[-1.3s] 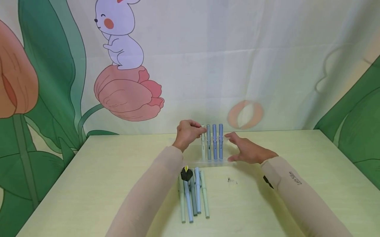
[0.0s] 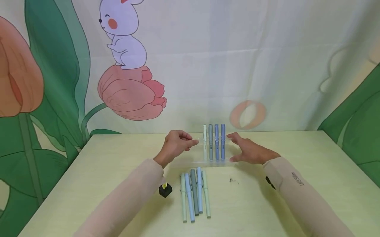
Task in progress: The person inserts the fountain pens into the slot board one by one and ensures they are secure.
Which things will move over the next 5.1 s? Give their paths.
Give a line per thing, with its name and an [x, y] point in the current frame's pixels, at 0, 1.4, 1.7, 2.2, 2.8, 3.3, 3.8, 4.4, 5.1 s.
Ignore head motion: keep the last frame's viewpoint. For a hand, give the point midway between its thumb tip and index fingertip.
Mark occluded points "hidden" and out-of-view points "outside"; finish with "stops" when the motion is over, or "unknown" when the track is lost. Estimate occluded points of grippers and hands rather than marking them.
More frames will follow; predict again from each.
pale green fountain pen: [183, 197] [183, 197] [183, 197] [183, 198] [180, 196] [180, 188] [179, 180] [184, 165] [191, 148]
left hand: [194, 139] [182, 171] [182, 172] [183, 171] [183, 169] [182, 160] [180, 153] [184, 142] [190, 128]

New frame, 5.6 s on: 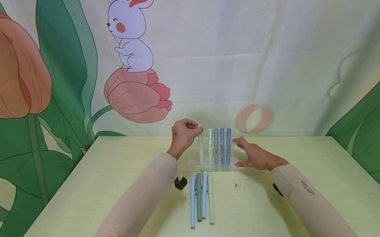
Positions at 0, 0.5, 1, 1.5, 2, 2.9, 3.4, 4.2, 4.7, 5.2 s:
light blue fountain pen: [192, 202] [192, 202] [192, 202] [192, 202] [192, 202] [192, 202] [192, 202] [190, 203] [187, 205] [182, 204]
left hand: [200, 127] [202, 127] [203, 130] [204, 131] [199, 133] [191, 157] [192, 172] [193, 178] stops

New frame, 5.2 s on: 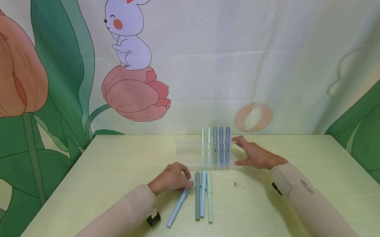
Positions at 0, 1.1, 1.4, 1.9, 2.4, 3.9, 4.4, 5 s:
light blue fountain pen: [180, 203] [187, 162] [188, 155] [192, 144] [195, 142] [197, 145] stops
left hand: [191, 178] [188, 141] [190, 134] [191, 125] [194, 125] [191, 135] [191, 160] [196, 172]

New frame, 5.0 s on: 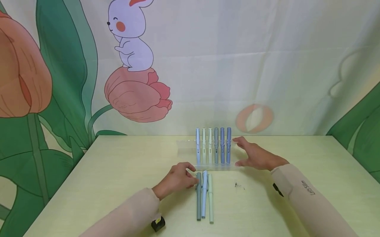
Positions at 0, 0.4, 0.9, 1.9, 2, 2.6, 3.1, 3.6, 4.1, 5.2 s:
gray-green fountain pen: [199, 196] [199, 196] [201, 197] [197, 198] [200, 199] [199, 199] [199, 198] [196, 190] [192, 171] [191, 143]
left hand: [197, 173] [199, 172] [200, 175] [199, 178] [197, 177] [201, 175] [200, 174] [198, 165] [191, 148] [192, 128]

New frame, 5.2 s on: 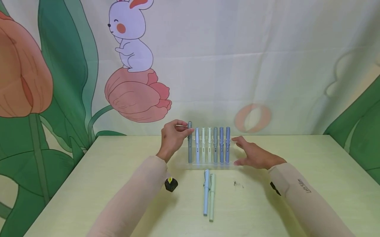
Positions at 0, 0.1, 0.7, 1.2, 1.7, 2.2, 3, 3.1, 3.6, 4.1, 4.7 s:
left hand: [191, 127] [191, 127] [191, 128] [192, 132] [192, 133] [191, 134] [196, 155] [198, 157] [204, 169] [205, 174] [204, 176]

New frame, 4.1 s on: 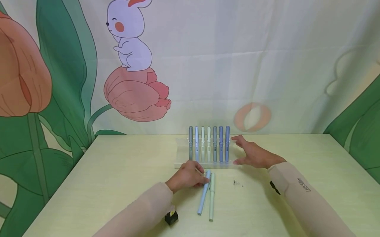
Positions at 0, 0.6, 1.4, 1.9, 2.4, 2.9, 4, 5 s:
light blue fountain pen: [204, 192] [201, 195] [200, 191] [196, 181] [190, 165] [186, 149] [184, 141] [184, 144]
left hand: [205, 173] [204, 176] [204, 174] [199, 165] [192, 150] [188, 138] [186, 131] [186, 134]

